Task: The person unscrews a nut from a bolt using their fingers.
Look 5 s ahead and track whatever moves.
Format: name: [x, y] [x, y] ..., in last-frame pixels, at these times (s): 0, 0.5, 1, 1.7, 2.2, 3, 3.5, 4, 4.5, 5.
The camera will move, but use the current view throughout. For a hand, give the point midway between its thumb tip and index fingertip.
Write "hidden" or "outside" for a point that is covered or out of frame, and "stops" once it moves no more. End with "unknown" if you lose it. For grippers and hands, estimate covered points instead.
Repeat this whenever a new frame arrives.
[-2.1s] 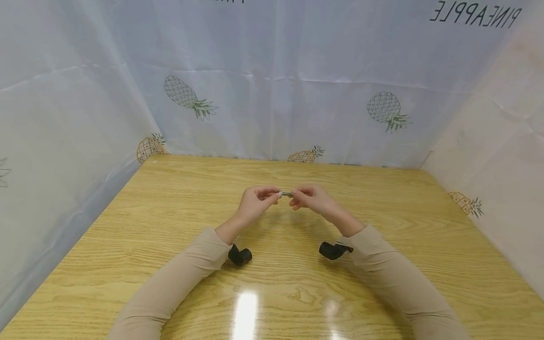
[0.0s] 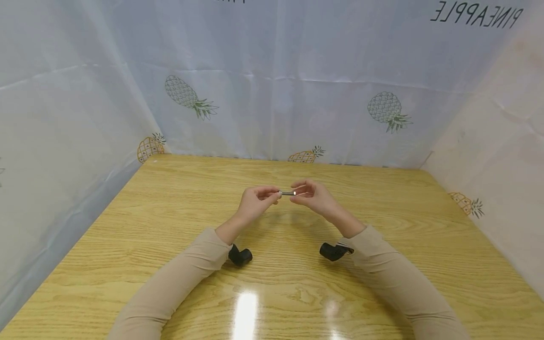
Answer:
silver metal bolt: [285, 194] [285, 193] [286, 193] [286, 194] [284, 194] [282, 199] [280, 201] [278, 204] [275, 208] [275, 210]
small silver nut: [295, 194] [294, 194] [295, 193] [296, 194] [299, 197] [306, 202] [308, 204] [310, 205] stops
left hand: [280, 194] [279, 193] [281, 192] [280, 195] [279, 195] [277, 199] [275, 201] [273, 205] [271, 207] [270, 211]
right hand: [290, 193] [290, 195] [291, 195] [293, 196] [296, 198] [304, 205] [307, 207] [309, 209] stops

